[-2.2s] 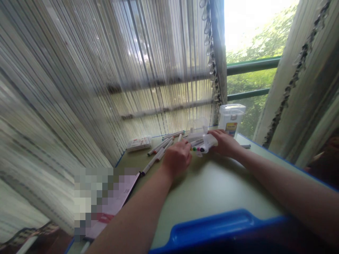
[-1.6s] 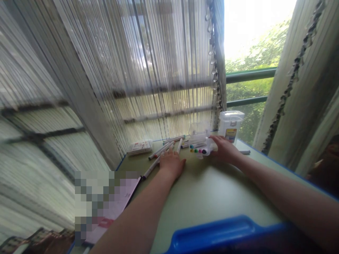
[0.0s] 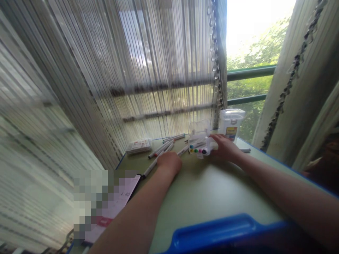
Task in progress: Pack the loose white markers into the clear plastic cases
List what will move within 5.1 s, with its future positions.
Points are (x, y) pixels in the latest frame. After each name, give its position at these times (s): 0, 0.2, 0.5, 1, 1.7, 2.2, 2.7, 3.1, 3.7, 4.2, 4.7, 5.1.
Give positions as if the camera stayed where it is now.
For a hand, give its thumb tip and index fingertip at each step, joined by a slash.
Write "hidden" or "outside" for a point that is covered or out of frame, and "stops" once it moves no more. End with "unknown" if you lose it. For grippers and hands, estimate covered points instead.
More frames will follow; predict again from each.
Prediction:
white marker with red end: hidden (182, 151) (181, 145) (182, 140) (194, 144) (196, 155) (194, 152) (192, 152) (195, 161) (196, 163) (193, 159) (191, 156)

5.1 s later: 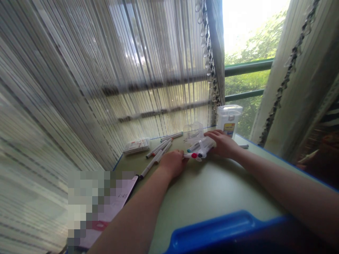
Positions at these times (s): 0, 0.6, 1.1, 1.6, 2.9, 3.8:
white marker with red end: (189, 155) (187, 158) (185, 164) (187, 168) (187, 161) (189, 162)
left hand: (188, 157)/(183, 158) (183, 155)/(181, 151) (181, 153)/(181, 147) (194, 156)/(193, 148) (195, 156)/(186, 152) (194, 159)/(191, 155)

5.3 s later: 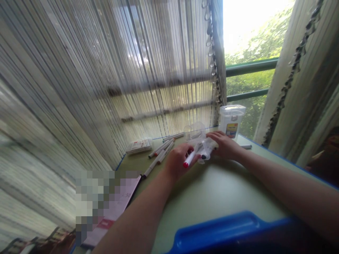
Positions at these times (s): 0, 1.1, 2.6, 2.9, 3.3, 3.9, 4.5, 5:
white marker with red end: (191, 157) (194, 161) (199, 153) (199, 153) (199, 153) (199, 153) (198, 152) (199, 150)
left hand: (200, 156)/(193, 154) (206, 167)/(198, 156) (197, 158)/(194, 158) (198, 160)/(193, 160) (197, 159)/(192, 160) (199, 161)/(192, 160) (194, 162)/(195, 156) (196, 158)/(193, 158)

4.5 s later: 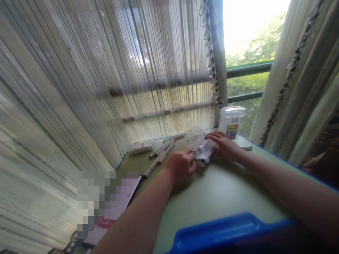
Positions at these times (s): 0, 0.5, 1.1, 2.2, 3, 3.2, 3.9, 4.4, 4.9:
white marker with red end: (199, 152) (199, 151) (199, 152) (198, 145) stops
left hand: (194, 163)/(196, 157) (196, 158)/(193, 159) (195, 160)/(193, 159) (185, 151)/(186, 151) (175, 156)/(176, 153) (176, 156)/(177, 154) (176, 157)/(175, 157) (176, 155)/(178, 154) (171, 155)/(173, 155)

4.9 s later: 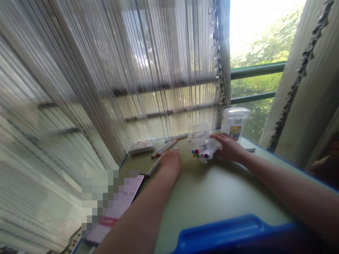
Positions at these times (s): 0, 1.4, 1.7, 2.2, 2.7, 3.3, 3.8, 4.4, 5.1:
white marker with brown end: (175, 150) (190, 150) (192, 151) (192, 151) (194, 153) (201, 166) (190, 145) (181, 145) (185, 145)
left hand: (173, 155)/(175, 155) (188, 152)/(193, 151) (189, 152)/(193, 151) (192, 152)/(194, 151) (192, 155)/(195, 153) (194, 166)/(196, 162) (192, 147)/(193, 148) (190, 143)/(189, 145) (193, 145)/(193, 147)

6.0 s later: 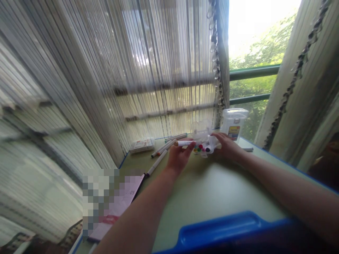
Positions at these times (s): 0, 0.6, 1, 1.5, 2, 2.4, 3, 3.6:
white marker with brown end: (185, 143) (189, 148) (186, 146) (198, 150) (198, 151) (201, 158) (199, 151) (202, 148)
left hand: (194, 143)/(194, 141) (198, 150)/(190, 148) (194, 144)/(190, 146) (204, 154)/(202, 149) (203, 155)/(199, 149) (206, 164)/(201, 162) (201, 155)/(197, 152) (197, 157)/(201, 147)

